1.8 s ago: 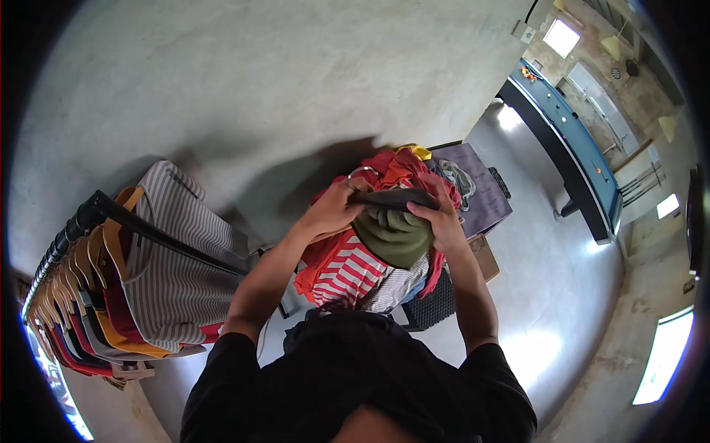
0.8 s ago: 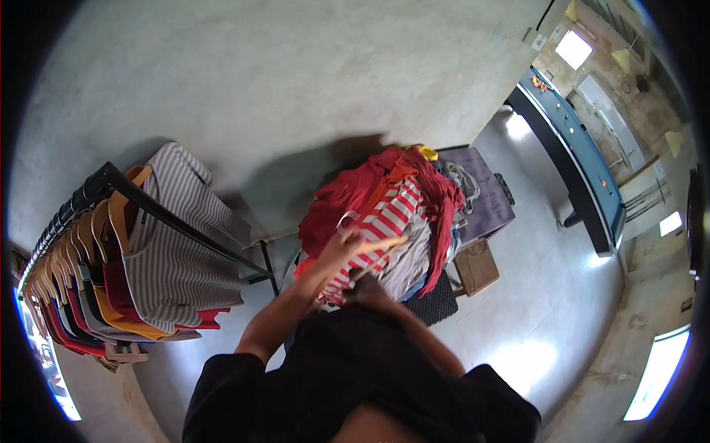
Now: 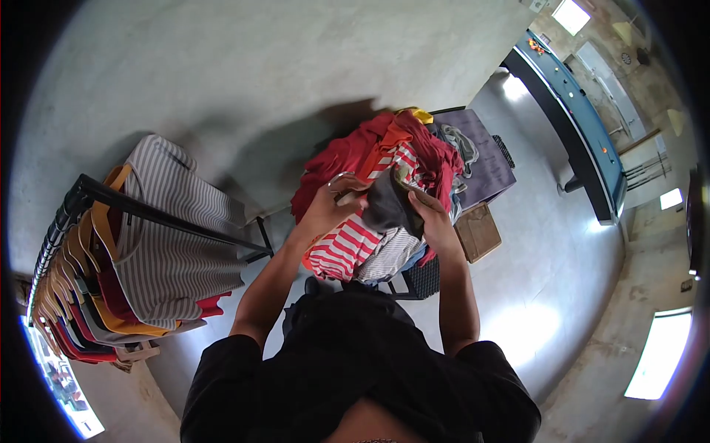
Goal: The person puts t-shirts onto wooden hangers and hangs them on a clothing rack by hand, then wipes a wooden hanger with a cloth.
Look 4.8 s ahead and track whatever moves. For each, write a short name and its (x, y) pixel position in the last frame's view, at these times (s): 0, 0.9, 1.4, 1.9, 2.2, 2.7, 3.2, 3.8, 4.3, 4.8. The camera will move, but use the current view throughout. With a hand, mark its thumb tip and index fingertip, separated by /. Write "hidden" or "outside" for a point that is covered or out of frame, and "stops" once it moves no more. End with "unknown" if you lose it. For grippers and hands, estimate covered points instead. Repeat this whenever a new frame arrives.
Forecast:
wooden hanger: (342, 210) (341, 228) (330, 221) (316, 222) (354, 232) (367, 203) (335, 274) (360, 327) (328, 324) (304, 316)
green and dark gray cloth: (390, 203) (407, 207) (460, 196) (387, 231) (391, 235) (430, 227) (371, 265) (389, 327) (371, 339) (385, 328)
left hand: (365, 204)/(366, 183) (388, 214)/(384, 201) (338, 196)/(336, 191) (325, 180)/(324, 184) (380, 210)/(379, 197) (335, 215)/(325, 217) (317, 268)/(314, 267) (358, 326)/(366, 304) (323, 334)/(319, 322) (295, 325)/(287, 318)
right hand: (411, 195)/(400, 187) (415, 200)/(406, 189) (413, 203)/(425, 180) (371, 238)/(360, 221) (376, 237)/(375, 213) (421, 229)/(413, 219) (360, 268)/(353, 252) (370, 328)/(366, 314) (357, 338)/(342, 330) (369, 328)/(358, 323)

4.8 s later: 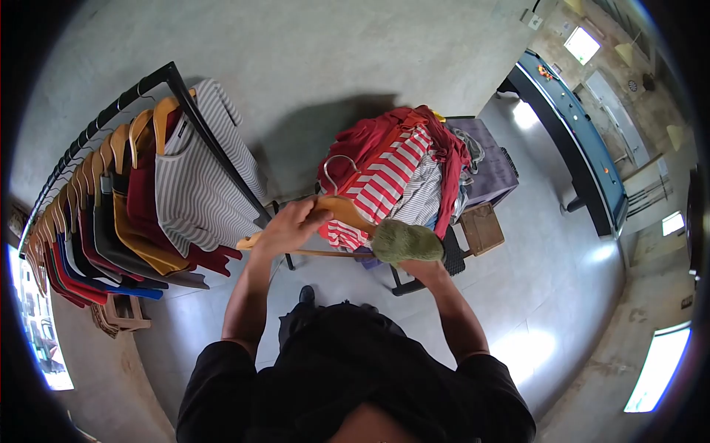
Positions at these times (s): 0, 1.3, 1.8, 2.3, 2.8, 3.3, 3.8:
wooden hanger: (336, 213) (329, 258) (295, 242) (307, 248) (281, 231) (247, 226) (280, 241)
green and dark gray cloth: (405, 243) (340, 238) (359, 245) (340, 234) (370, 234) (445, 207) (415, 197)
left hand: (327, 218)/(318, 218) (332, 262)/(329, 249) (290, 247)/(281, 244) (314, 251)/(305, 234) (266, 235)/(265, 244) (232, 228)/(240, 238) (273, 248)/(277, 245)
right hand: (390, 246)/(382, 233) (337, 248)/(328, 227) (355, 254)/(344, 240) (335, 250)/(328, 230) (366, 240)/(359, 225) (444, 199)/(453, 182) (399, 197)/(401, 175)

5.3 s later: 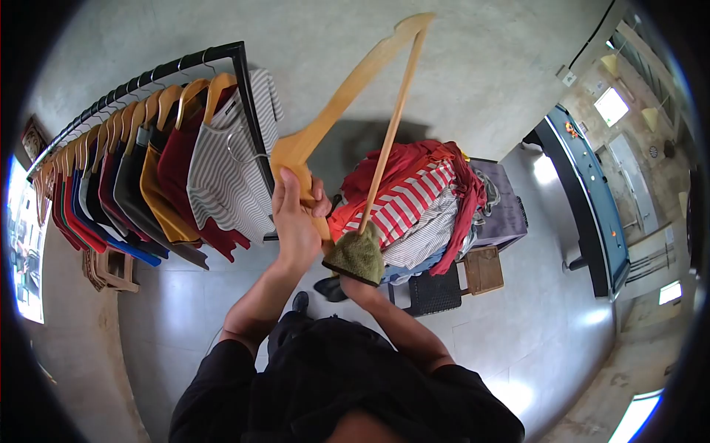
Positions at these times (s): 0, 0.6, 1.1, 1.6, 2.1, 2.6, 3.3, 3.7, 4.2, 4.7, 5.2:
wooden hanger: (294, 155) (340, 231) (315, 153) (347, 214) (326, 161) (353, 216) (374, 213) (338, 173) (349, 166) (453, 193) (437, 238)
green and dark gray cloth: (355, 259) (449, 213) (349, 256) (436, 215) (366, 251) (433, 230) (437, 231) (369, 272) (428, 270) (436, 291) (423, 298)
left hand: (280, 169)/(307, 176) (325, 236)/(344, 237) (299, 161)/(323, 171) (336, 219)/(351, 228) (312, 171)/(335, 180) (346, 223)/(361, 218) (364, 223)/(377, 223) (328, 186)/(345, 188) (341, 184)/(362, 177) (380, 209)/(364, 194) (367, 190)/(379, 180)
right hand: (337, 258)/(338, 246) (449, 196)/(455, 175) (353, 250)/(348, 241) (459, 201)/(453, 186) (361, 247)/(360, 231) (466, 217)/(457, 199) (437, 227)/(439, 211) (373, 262)/(366, 251) (394, 274)/(411, 250) (430, 287)/(432, 279) (421, 303)/(422, 292)

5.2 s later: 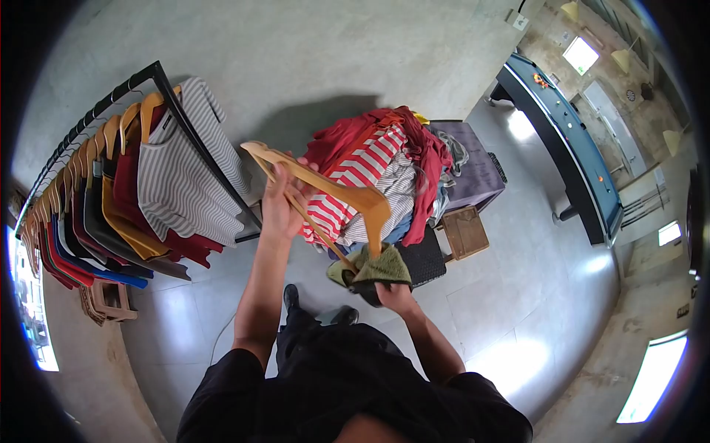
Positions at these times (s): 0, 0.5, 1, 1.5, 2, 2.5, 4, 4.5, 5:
wooden hanger: (371, 205) (323, 182) (287, 159) (263, 164) (260, 120) (280, 115) (305, 153) (298, 163) (303, 171)
green and dark gray cloth: (375, 271) (342, 219) (300, 203) (287, 188) (302, 215) (345, 194) (329, 171) (337, 164) (339, 156)
left hand: (278, 168)/(290, 156) (244, 158)/(253, 149) (220, 133)/(232, 126) (213, 140)/(224, 134) (184, 117)/(194, 110) (197, 122)/(206, 116) (233, 150)/(242, 140) (228, 161)/(236, 150) (224, 161)/(233, 148)
right hand: (375, 278)/(372, 266) (336, 217)/(341, 205) (308, 195)/(313, 177) (294, 180)/(298, 168) (304, 214)/(304, 204) (343, 203)/(339, 194) (336, 167)/(332, 159) (355, 159)/(355, 143) (346, 151)/(342, 143)

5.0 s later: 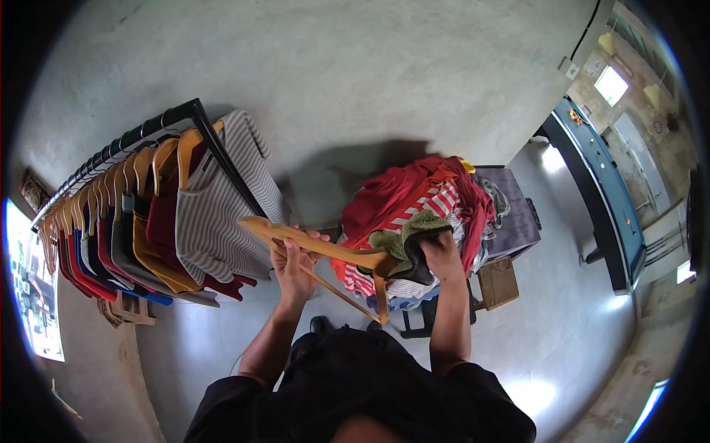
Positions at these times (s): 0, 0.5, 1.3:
wooden hanger: (374, 262) (367, 269) (355, 274)
green and dark gray cloth: (408, 243) (403, 252) (390, 268)
right hand: (417, 238)/(412, 228) (412, 250)/(407, 238) (397, 267)/(394, 255)

